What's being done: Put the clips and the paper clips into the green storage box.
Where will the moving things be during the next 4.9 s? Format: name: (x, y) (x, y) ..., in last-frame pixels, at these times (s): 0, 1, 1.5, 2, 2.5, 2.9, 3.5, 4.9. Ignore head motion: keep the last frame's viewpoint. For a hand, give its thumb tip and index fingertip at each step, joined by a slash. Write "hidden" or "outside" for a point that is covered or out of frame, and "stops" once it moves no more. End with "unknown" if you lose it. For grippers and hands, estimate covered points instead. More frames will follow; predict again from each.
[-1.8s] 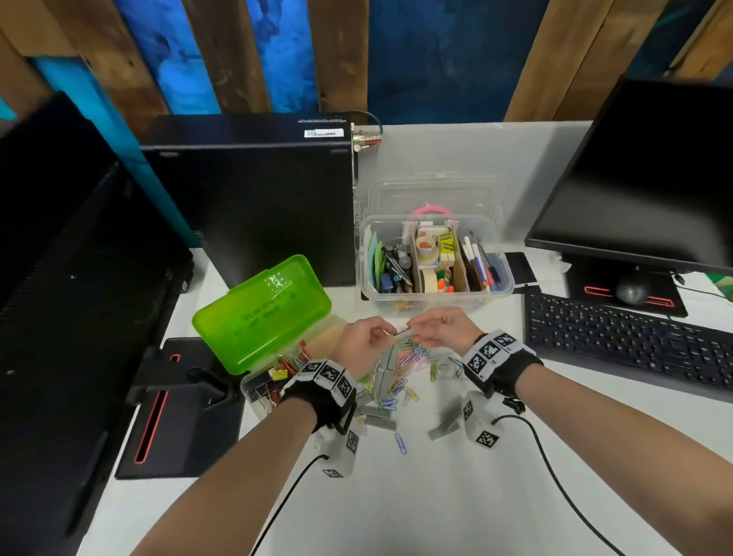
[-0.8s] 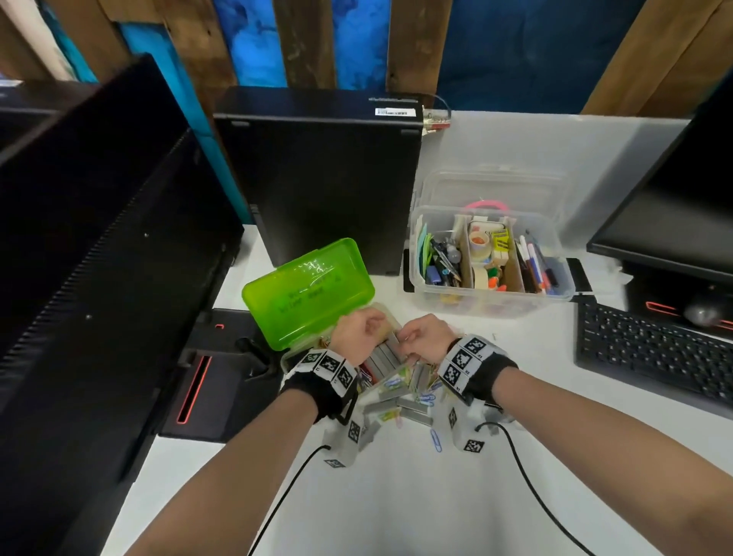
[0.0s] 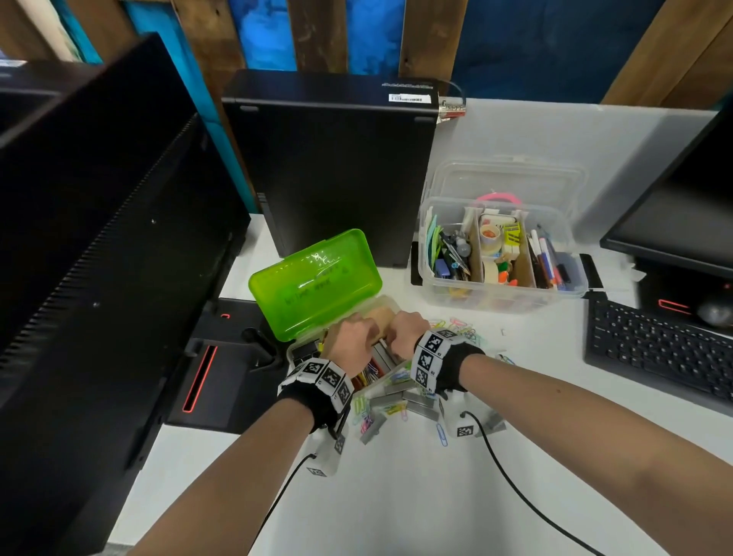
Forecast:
gray staple strip: (419, 399) (419, 399) (419, 399) (421, 395) (423, 391) (425, 387) (423, 346) (422, 313)
left hand: (365, 333)/(377, 333) (367, 331)/(378, 329) (404, 359)/(403, 356) (407, 397)/(396, 375) (400, 398)/(390, 381) (405, 392)/(393, 376) (414, 355)/(407, 350) (405, 329)/(401, 327)
right hand: (393, 338)/(392, 337) (397, 337)/(392, 336) (420, 334)/(415, 334) (419, 397)/(419, 393) (418, 394)/(420, 384) (426, 388)/(433, 386) (433, 348)/(419, 336) (411, 325)/(412, 317)

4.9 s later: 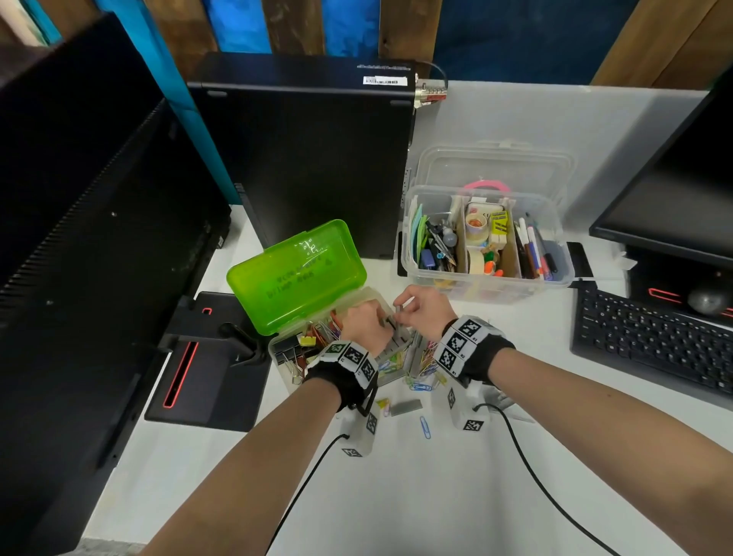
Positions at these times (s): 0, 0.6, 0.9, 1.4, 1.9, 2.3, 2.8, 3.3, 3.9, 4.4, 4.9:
gray staple strip: (405, 407) (405, 407) (405, 407) (405, 407) (405, 407) (405, 407) (405, 407) (405, 407) (405, 407) (413, 402) (417, 349)
gray staple strip: (405, 305) (387, 317) hidden hidden hidden hidden hidden hidden hidden hidden hidden
left hand: (388, 322)/(385, 319) (373, 328)/(377, 321) (363, 328)/(375, 317) (373, 326)/(382, 329) (388, 321)/(391, 325) (376, 320)/(383, 319) (354, 326)/(366, 323) (353, 329)/(368, 322) (412, 367)/(408, 366) (425, 396)/(409, 386) (415, 355)/(415, 348)
right hand: (395, 317)/(396, 309) (390, 323)/(386, 321) (384, 327)/(379, 324) (391, 318)/(387, 317) (423, 346)/(418, 341) (413, 313)/(415, 304) (386, 318)/(377, 316) (391, 328)/(380, 320) (433, 342)/(424, 338) (454, 344)/(437, 342) (448, 347)/(437, 345)

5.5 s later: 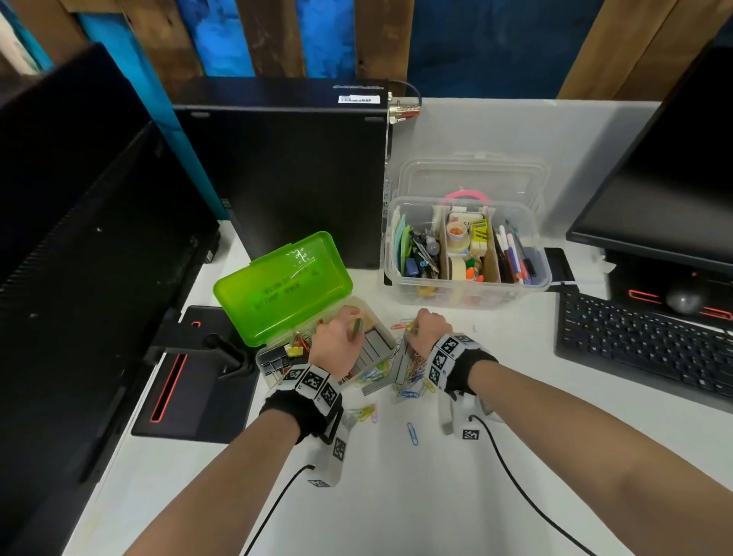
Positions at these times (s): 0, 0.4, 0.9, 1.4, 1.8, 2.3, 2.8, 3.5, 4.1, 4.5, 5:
gray staple strip: hidden hidden hidden hidden hidden (431, 348) (427, 328) (403, 330) (398, 315) (399, 326) (374, 323)
left hand: (362, 323)/(361, 310) (361, 327)/(361, 317) (366, 328)/(367, 321) (369, 330)/(370, 321) (372, 329)/(368, 322) (381, 323)/(378, 320) (377, 323)/(377, 327) (362, 329)/(374, 327) (364, 333)/(373, 329) stops
right hand: (407, 331)/(418, 323) (420, 351)/(422, 341) (425, 359)/(426, 350) (436, 369)/(429, 355) (441, 361)/(429, 356) (434, 354)/(430, 344) (423, 343)/(423, 334) (401, 324)/(402, 315) (400, 316)/(394, 312) (399, 317)/(395, 311) (380, 325)/(374, 320)

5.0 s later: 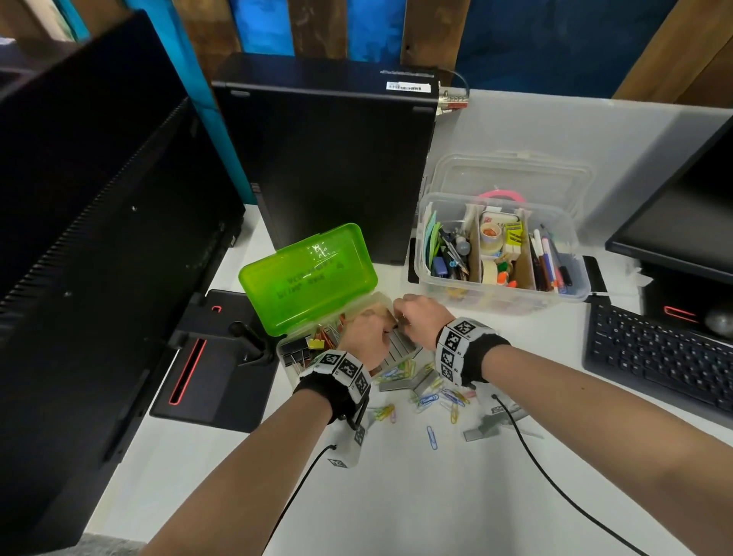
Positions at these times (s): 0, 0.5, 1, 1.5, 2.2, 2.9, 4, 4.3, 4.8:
gray staple strip: (425, 382) (425, 382) (425, 382) (425, 382) (425, 382) (428, 373) (438, 370) (441, 370) (449, 361)
left hand: (382, 330)/(391, 328) (385, 330)/(392, 334) (387, 342)/(401, 341) (388, 335)/(403, 331) (406, 329)/(415, 322) (427, 370)/(416, 376) (437, 376)/(430, 371) (444, 381)/(437, 378) (444, 371)/(446, 366)
right hand: (405, 323)/(399, 318) (406, 330)/(401, 319) (405, 332)/(400, 318) (413, 340)/(402, 320) (453, 331)/(442, 327) (447, 347)/(453, 350) (478, 346)/(476, 342) (457, 362)/(462, 365) (453, 363)/(460, 371)

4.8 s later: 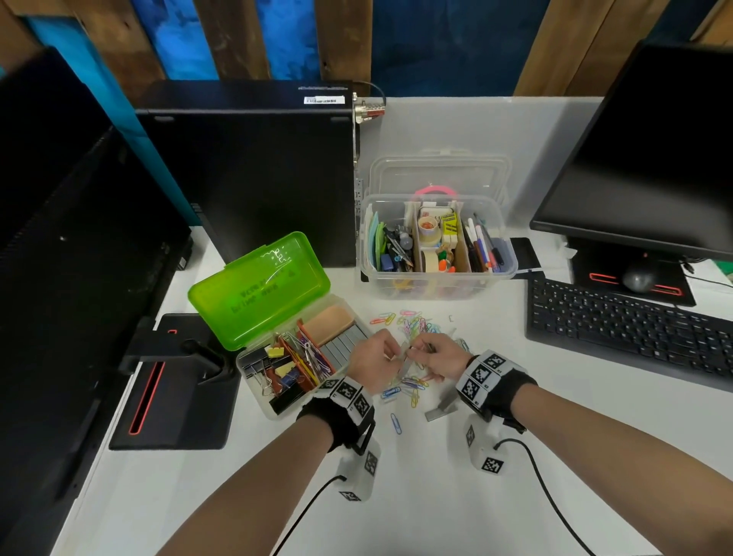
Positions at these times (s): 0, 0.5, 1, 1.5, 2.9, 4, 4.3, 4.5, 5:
gray staple strip: (404, 350) (391, 355) (394, 338) (408, 328) (386, 324) (353, 334) hidden hidden hidden
left hand: (400, 359)/(399, 354) (391, 365)/(390, 356) (392, 338)/(389, 340) (400, 332)/(400, 330) (382, 325)/(382, 319) (341, 338)/(346, 325) (346, 335)/(350, 327) (348, 334)/(353, 327) (372, 375)/(365, 359)
right hand: (407, 351)/(414, 356) (415, 345)/(416, 348) (414, 343)/(409, 340) (418, 320)/(417, 320) (381, 318)/(385, 314) (364, 336)/(358, 317) (364, 342)/(364, 317) (365, 333)/(371, 316) (414, 358)/(403, 354)

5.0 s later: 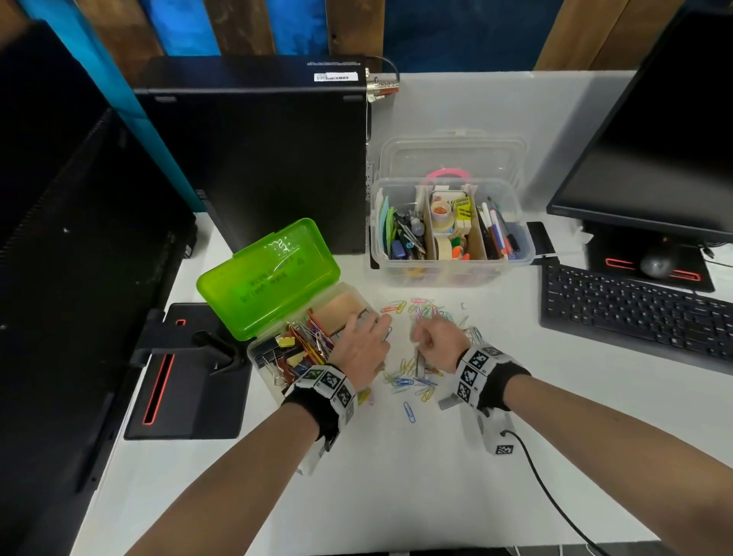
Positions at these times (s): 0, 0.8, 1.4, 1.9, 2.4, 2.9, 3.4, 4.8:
gray staple strip: (419, 362) (422, 347) (433, 334) (397, 326) (355, 319) (360, 320) (361, 314) hidden
gray staple strip: (375, 365) (383, 364) (410, 328) (357, 307) hidden hidden hidden hidden
left hand: (384, 363)/(377, 348) (389, 359)/(376, 352) (417, 319)/(415, 302) (362, 307)/(362, 301) (339, 314)/(340, 310) (341, 318)/(338, 312) (356, 322)/(353, 316) (426, 349)/(428, 344)
right hand: (426, 347)/(416, 342) (419, 346)/(433, 361) (431, 328)/(433, 308) (399, 320)/(403, 311) (363, 319)/(355, 313) (369, 329)/(355, 313) (376, 315)/(367, 307) (449, 337)/(442, 334)

